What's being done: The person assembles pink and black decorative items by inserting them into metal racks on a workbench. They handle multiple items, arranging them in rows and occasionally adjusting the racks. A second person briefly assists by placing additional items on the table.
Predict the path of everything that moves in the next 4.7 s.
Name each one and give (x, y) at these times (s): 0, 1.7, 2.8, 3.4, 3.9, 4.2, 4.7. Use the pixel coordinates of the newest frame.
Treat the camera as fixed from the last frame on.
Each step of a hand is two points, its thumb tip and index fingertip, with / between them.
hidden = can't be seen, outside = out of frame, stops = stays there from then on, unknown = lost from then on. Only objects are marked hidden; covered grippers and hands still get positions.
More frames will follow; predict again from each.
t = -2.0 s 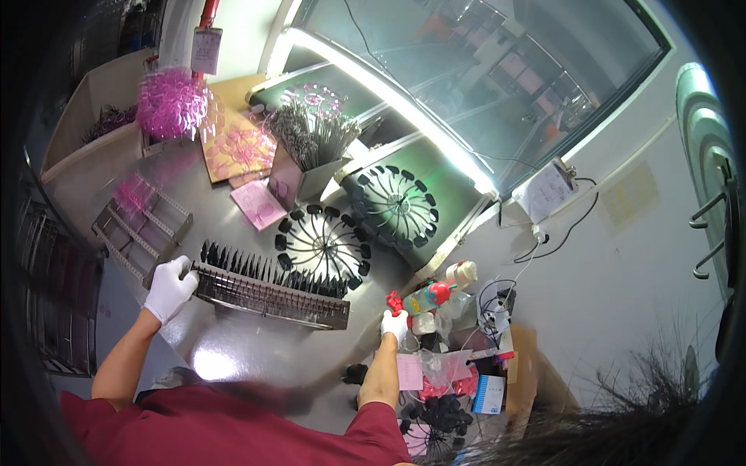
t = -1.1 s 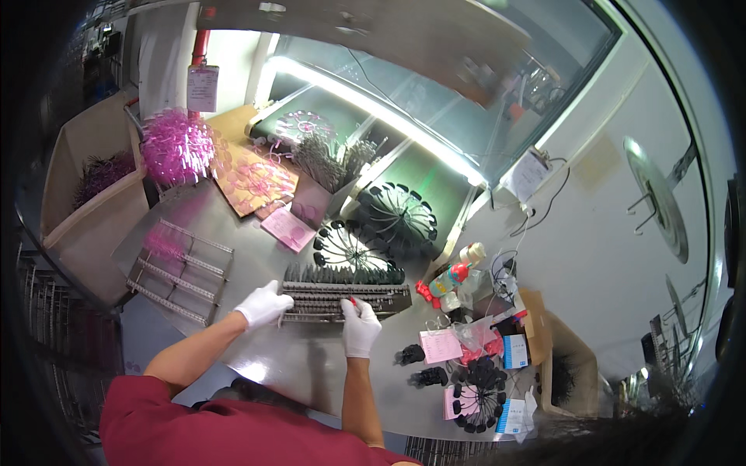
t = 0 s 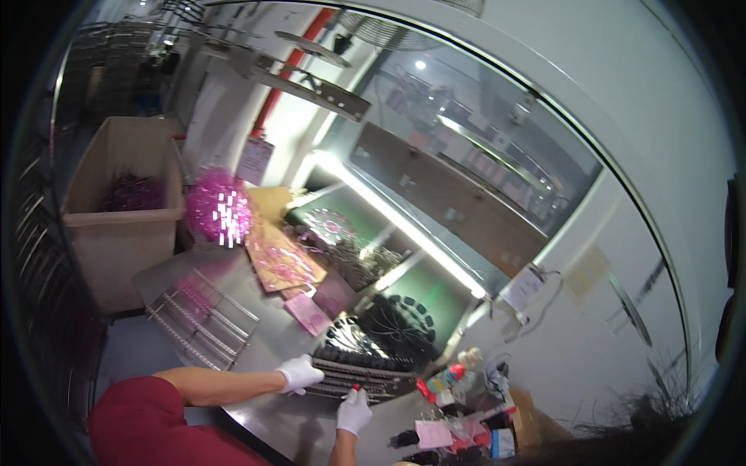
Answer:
metal rack filled with black lenses: (364, 375) (607, 365) (616, 378) stops
slotted metal rack: hidden (311, 387) (310, 431) (328, 420) stops
small red clip: (357, 388) (628, 360) stops
bunch of black lens wheels: (364, 344) (364, 344) (358, 351) (307, 385) (291, 361) (286, 401) (328, 423)
left hand: (320, 375)/(309, 371) (269, 371)/(264, 343) (252, 424)/(261, 411) (306, 413)/(324, 405) (274, 397)/(313, 382) (248, 432)/(287, 419) (290, 450)/(318, 431)
right hand: (351, 392)/(360, 392) (577, 427)/(584, 422) (361, 368)/(364, 369) (319, 431)/(329, 407) (344, 407)/(366, 382) (343, 443)/(349, 426) (405, 443)/(402, 433)

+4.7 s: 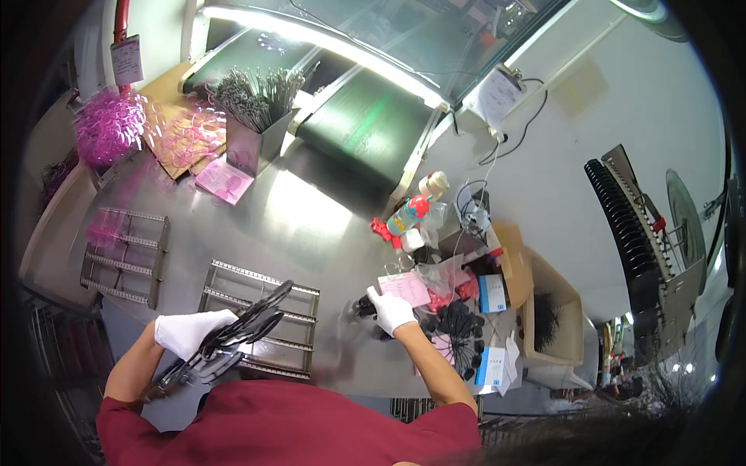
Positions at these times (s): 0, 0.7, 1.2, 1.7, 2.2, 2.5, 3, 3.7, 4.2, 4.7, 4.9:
bunch of black lens wheels: (224, 340) (192, 357) (147, 369) (150, 365) (192, 332) (188, 266) (213, 290) (170, 296) (143, 301) (117, 295) (147, 298)
stack of black lenses: hidden hidden hidden hidden hidden hidden hidden hidden (215, 353) (222, 320) (225, 352)
left hand: (214, 377)/(238, 341) (172, 367)/(191, 343) (151, 371)/(186, 359) (163, 380)/(190, 344) (190, 319)/(209, 293) (199, 280)/(206, 255) (216, 295)/(224, 277) (204, 315)/(201, 286) (189, 295)/(177, 260) (161, 314)/(151, 272) (170, 321)/(167, 277)
right hand: (372, 313)/(367, 300) (278, 356)/(276, 351) (236, 390)/(234, 376) (226, 338)/(221, 310) (246, 341)/(259, 321) (221, 352)/(213, 351) (207, 360)/(205, 351) (203, 356)/(201, 352) (203, 344)/(199, 330) (211, 336)/(207, 316) (220, 349)/(213, 327)

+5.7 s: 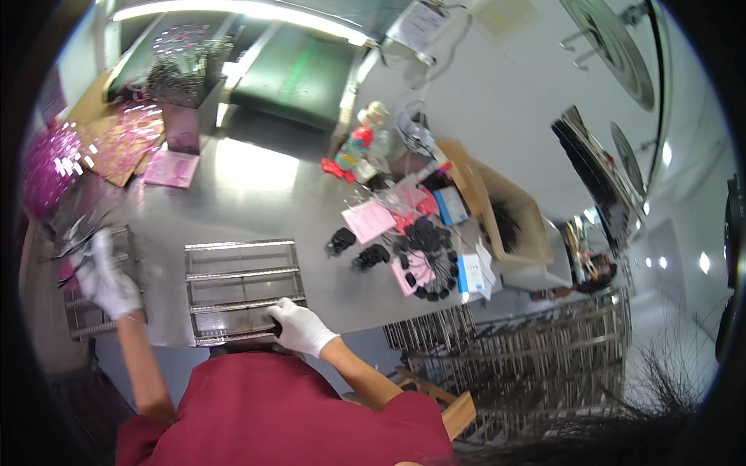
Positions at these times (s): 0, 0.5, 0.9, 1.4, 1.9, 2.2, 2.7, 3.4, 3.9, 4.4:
bunch of red clips: (337, 170) (337, 170) (337, 170) (337, 170) (330, 169) (326, 172) (313, 201) stops
stack of black lenses: (277, 325) (235, 337) (239, 337) (221, 312) (243, 302) (246, 303) (232, 306) (225, 251) (199, 249) (225, 249)
left hand: (111, 245)/(91, 222) (249, 354)/(263, 323) (237, 353)/(236, 290) (237, 319)/(234, 307) (259, 307)/(253, 295) (260, 306)/(255, 297) (242, 310)/(238, 298) (196, 318)/(196, 309) (187, 335)/(188, 329) (221, 307)/(205, 288)
right hand: (274, 328)/(269, 316) (236, 347)/(229, 305) (233, 351)/(221, 308) (348, 185)/(356, 183) (333, 179)/(338, 171) (322, 178)/(332, 168) (315, 204)/(323, 193) (227, 257)/(219, 240) (203, 259)/(194, 232) (267, 273)/(256, 236)

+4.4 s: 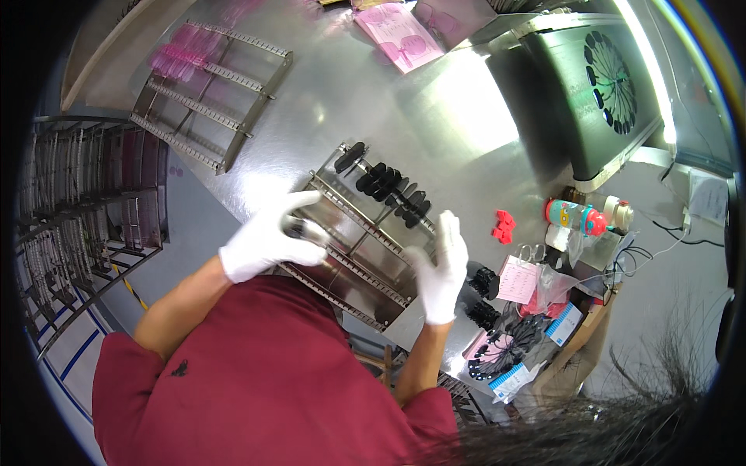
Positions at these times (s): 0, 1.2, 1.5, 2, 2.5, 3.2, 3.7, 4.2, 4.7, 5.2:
slotted metal rack: (356, 239) (356, 239) (356, 239) (359, 240) (367, 258) (366, 275) (371, 276) (383, 274) (380, 271) (378, 270)
stack of black lenses: (385, 186) (434, 234) (391, 204) (399, 207) (422, 213) (420, 228) (431, 229) (437, 219) (435, 219) (428, 216)
thin metal rod: hidden hidden hidden hidden hidden (330, 100) (309, 123) (330, 127) (329, 132) (344, 162)
left hand: (320, 262)/(322, 203) (408, 229)/(437, 232) (361, 180)/(399, 154) outside unknown
right hand: (401, 253)/(432, 216) (440, 266)/(470, 238) (414, 249)/(438, 215) (325, 307)/(339, 291) (349, 321)/(356, 341) (354, 334)/(360, 356) (361, 336)/(369, 360) (377, 336)/(381, 355) stops

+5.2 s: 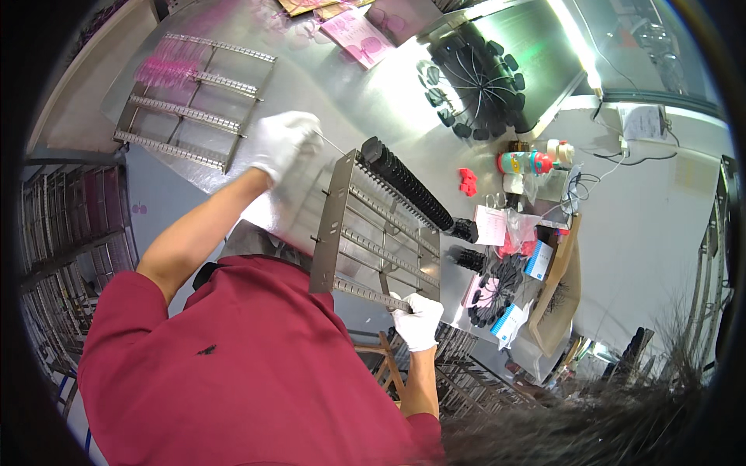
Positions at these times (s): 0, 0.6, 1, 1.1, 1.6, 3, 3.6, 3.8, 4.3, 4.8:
slotted metal rack: (379, 235) (345, 215) (341, 218) (361, 204) (376, 197) stops
stack of black lenses: (407, 184) (375, 174) (382, 183) (405, 172) hidden hidden hidden hidden hidden hidden
thin metal rod: (336, 147) (319, 149) hidden hidden hidden hidden hidden hidden hidden hidden
bunch of black lens wheels: (476, 87) (476, 87) (454, 99) (455, 106) (363, 141) (393, 178) stops
bunch of pink lens wheels: outside outside outside outside outside (299, 3) (180, 49) (143, 72) (119, 79) (71, 77)
left hand: (316, 127)/(317, 121) (309, 145)/(308, 133) (318, 156)/(316, 151) (336, 144)/(337, 135) (219, 97)/(234, 89) (147, 81)/(164, 78) (151, 80)/(191, 63) (143, 77)/(184, 50) (137, 95)/(150, 61) unknown
right hand: (388, 293)/(401, 309) (438, 180)/(444, 173) (462, 127)/(468, 126) (474, 142)/(479, 134) (403, 140)/(408, 132) (328, 15)/(328, 20) (217, 105)/(216, 102) (168, 123)/(172, 120) (127, 110)/(134, 99) (160, 25)/(144, 37)

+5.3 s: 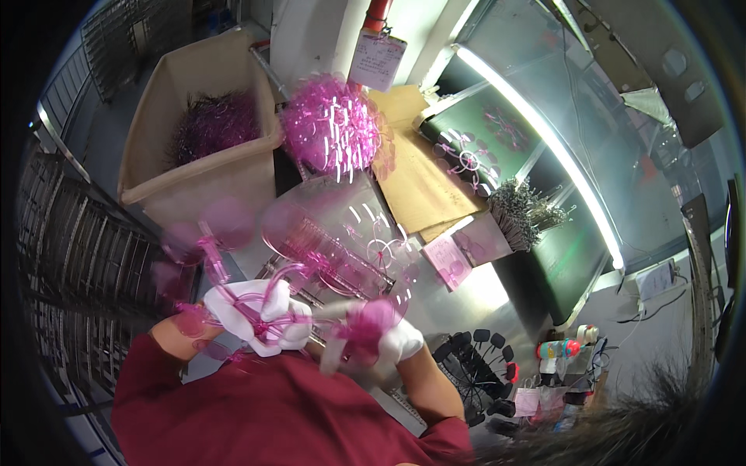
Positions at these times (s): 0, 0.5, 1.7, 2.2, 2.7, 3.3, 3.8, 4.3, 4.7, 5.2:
bunch of pink lens wheels: (256, 315) (233, 309) (218, 240) (207, 242) hidden hidden hidden hidden hidden hidden
stack of pink lenses: (368, 329) (329, 355) (313, 323) (302, 303) (300, 329) (307, 294) (274, 324) (250, 297) (253, 299) (262, 305)
left hand: (247, 340)/(264, 323) (247, 355)/(263, 344) (250, 247)/(175, 244) (225, 248)/(181, 214) (301, 353)/(329, 268) (313, 329)/(331, 285) (262, 338)/(283, 323) (243, 289)/(249, 292) (250, 285)/(260, 290) (250, 284)/(255, 289)
right hand: (370, 367)/(314, 324) (323, 385)/(295, 352) (321, 315)/(290, 269) (323, 291)/(284, 269) (290, 343)/(300, 309) (293, 348)/(307, 297) (263, 353)/(277, 328) (254, 309)/(256, 290) (245, 307)/(254, 289) (271, 334)/(280, 306)

